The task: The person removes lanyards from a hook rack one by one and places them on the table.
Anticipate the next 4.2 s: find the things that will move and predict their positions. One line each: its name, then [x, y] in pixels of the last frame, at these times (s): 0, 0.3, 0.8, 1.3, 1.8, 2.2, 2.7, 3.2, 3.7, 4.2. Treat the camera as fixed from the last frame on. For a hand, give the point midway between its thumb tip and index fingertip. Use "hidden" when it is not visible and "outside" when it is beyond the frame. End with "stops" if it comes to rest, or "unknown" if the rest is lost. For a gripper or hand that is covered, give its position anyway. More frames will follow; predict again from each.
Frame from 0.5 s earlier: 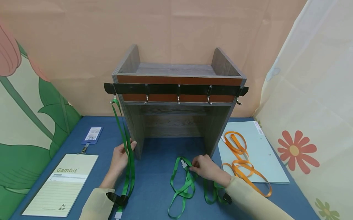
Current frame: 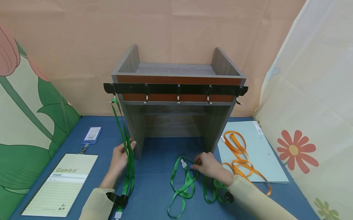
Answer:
right hand: [190, 165] [186, 161] [173, 153] [152, 135] [130, 115] [122, 114] [116, 112] [117, 113] [121, 115] [128, 112]

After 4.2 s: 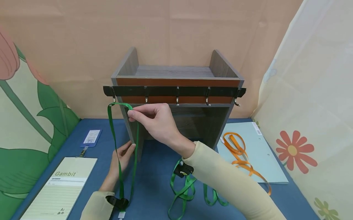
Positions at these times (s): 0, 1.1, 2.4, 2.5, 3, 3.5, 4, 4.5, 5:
green lanyard with white clip: [126, 160] [151, 142] [146, 144] [149, 147] [153, 157] [155, 169] [157, 184] [157, 191] [155, 196]
right hand: [128, 114] [143, 97] [146, 106] [147, 110] [153, 123] [154, 138] [157, 159] [152, 174] [145, 191]

